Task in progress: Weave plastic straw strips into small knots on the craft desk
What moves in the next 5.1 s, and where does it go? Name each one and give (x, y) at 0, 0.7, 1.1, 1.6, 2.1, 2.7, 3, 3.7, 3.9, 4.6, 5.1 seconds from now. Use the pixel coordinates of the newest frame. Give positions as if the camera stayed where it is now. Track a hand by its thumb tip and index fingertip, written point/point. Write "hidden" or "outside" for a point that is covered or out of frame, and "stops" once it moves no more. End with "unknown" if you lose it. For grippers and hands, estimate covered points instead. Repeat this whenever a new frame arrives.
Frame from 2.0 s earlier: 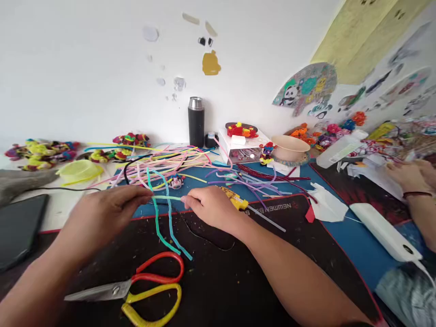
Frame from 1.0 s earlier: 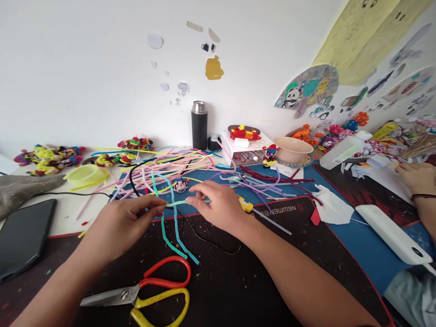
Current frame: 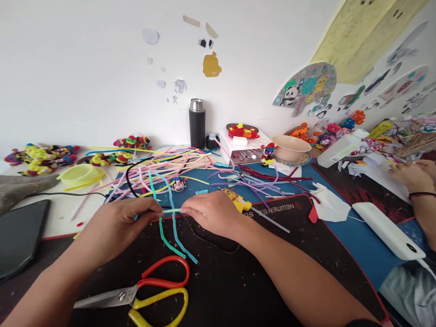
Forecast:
pale mint-green pipe cleaner: (172, 211) (167, 201) (166, 200) (162, 199) (161, 206) (164, 206) (164, 215) (146, 199) (132, 203) (183, 212) (183, 212)
light blue pipe cleaner: hidden hidden hidden hidden hidden hidden hidden hidden hidden (203, 193) (197, 187)
left hand: (158, 212)/(159, 221) (141, 201)/(143, 207) (136, 202)/(142, 206) (130, 201)/(134, 205) (127, 212)/(129, 219) (144, 210)/(149, 211) (136, 214)/(139, 222) unknown
right hand: (181, 209)/(183, 214) (187, 199)/(188, 204) (192, 194)/(193, 199) (194, 192)/(195, 198) (194, 194)/(195, 200) (192, 196)/(194, 201) (189, 205)/(191, 209) (190, 194)/(192, 194) (193, 190)/(193, 192) (200, 177)/(204, 190) (196, 180)/(198, 190)

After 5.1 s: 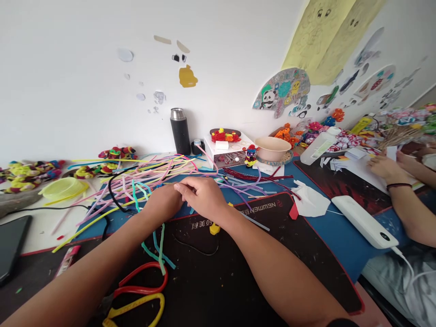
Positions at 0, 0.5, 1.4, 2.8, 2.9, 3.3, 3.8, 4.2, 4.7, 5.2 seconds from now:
light blue pipe cleaner: (176, 193) (170, 187) (155, 203) (153, 200) (153, 200) (154, 211) (136, 222) (160, 207) (156, 204) (149, 207)
left hand: (188, 197)/(187, 193) (172, 187)/(169, 192) (151, 196)/(143, 190) (138, 198)/(142, 202) (135, 198)/(139, 203) (145, 214)/(147, 221) (165, 213)/(156, 226) (160, 212)/(156, 224) (152, 208)/(150, 215) (136, 206)/(140, 211)
right hand: (174, 185)/(177, 195) (173, 186)/(177, 197) (162, 198)/(165, 203) (158, 203)/(163, 213) (160, 199)/(165, 211) (161, 193)/(163, 204) (153, 200)/(154, 213) (148, 205)/(160, 211) (153, 204)/(164, 211) (163, 202)/(172, 212)

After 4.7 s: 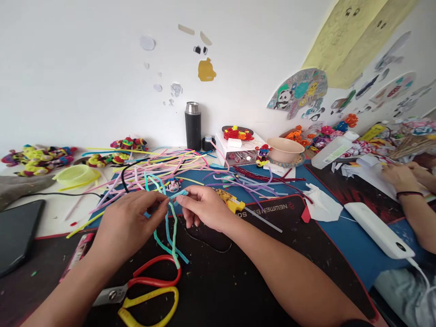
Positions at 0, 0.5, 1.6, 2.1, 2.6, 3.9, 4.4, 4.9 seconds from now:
light blue pipe cleaner: (172, 197) (163, 200) (170, 207) (165, 215) (165, 199) hidden (167, 198) (169, 203)
left hand: (168, 201)/(165, 208) (151, 197)/(153, 204) (172, 214)/(168, 225) (174, 206)/(166, 219) (167, 198)/(163, 209) unknown
right hand: (170, 197)/(179, 204) (178, 196)/(186, 206) (170, 204)/(174, 207) (159, 218)/(167, 219) (166, 197)/(175, 203) (178, 205)/(186, 207) (162, 204)/(174, 209) (166, 206)/(174, 211)

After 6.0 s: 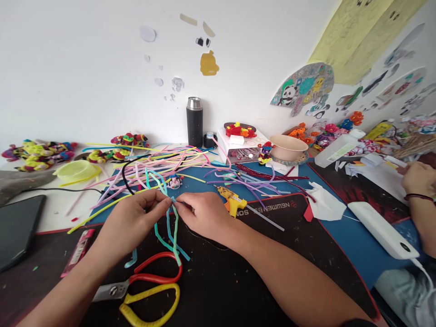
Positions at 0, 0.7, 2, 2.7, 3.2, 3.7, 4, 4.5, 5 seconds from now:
light blue pipe cleaner: (135, 253) (138, 245) (139, 216) (142, 225) (159, 229) (153, 234) (157, 239) (159, 221) (145, 199)
right hand: (175, 204)/(177, 211) (173, 200)/(175, 211) (164, 203)/(173, 214) (171, 204)/(174, 214) (172, 200)/(172, 209) (172, 201)/(176, 212) (170, 200)/(176, 212) (160, 209)/(176, 214) (162, 204)/(178, 207)

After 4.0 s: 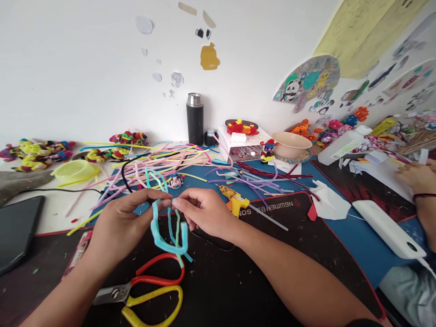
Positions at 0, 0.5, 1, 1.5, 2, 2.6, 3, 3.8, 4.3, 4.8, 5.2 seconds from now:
light blue pipe cleaner: (159, 242) (160, 223) (145, 201) (142, 186) (135, 184) (140, 187) (139, 186) (163, 199) (167, 199) (158, 203) (152, 203)
left hand: (169, 203)/(170, 203) (173, 199)/(167, 201) (183, 205)/(172, 204) (163, 193)/(154, 195) (153, 194)/(139, 189) (152, 192)/(137, 187) (151, 194)/(139, 187) (174, 207)/(166, 201) (168, 199)/(164, 198) (142, 183)/(136, 184) (127, 182)/(120, 174)
right hand: (171, 201)/(178, 213) (161, 211)/(178, 216) (163, 205)/(179, 208) (164, 209)/(178, 213) (170, 206)/(180, 212) (167, 209)/(184, 217) (166, 216)/(181, 223) (164, 211)/(178, 217) (166, 211)/(180, 219) (159, 218)/(180, 224) (161, 220)/(179, 225)

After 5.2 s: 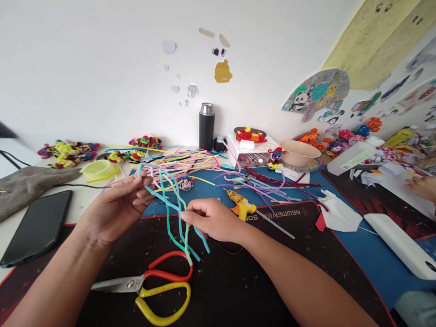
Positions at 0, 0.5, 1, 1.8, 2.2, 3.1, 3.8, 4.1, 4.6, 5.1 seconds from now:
light blue pipe cleaner: (168, 202) (161, 205) (159, 199) (176, 197) (169, 203) (164, 205) (160, 204) (154, 204) (155, 203) (175, 194)
left hand: (147, 182)/(142, 174) (140, 175)/(137, 175) (137, 172)/(127, 171) (156, 181)/(154, 175) (155, 181)/(159, 179) unknown
right hand: (175, 218)/(190, 225) (174, 220)/(191, 227) (175, 220)/(191, 228) (179, 212)/(190, 221) (177, 218)/(189, 227) (177, 222)/(193, 230) (174, 227)/(191, 234) (173, 233)/(190, 238) (173, 234)/(186, 240) (179, 209)/(188, 220)

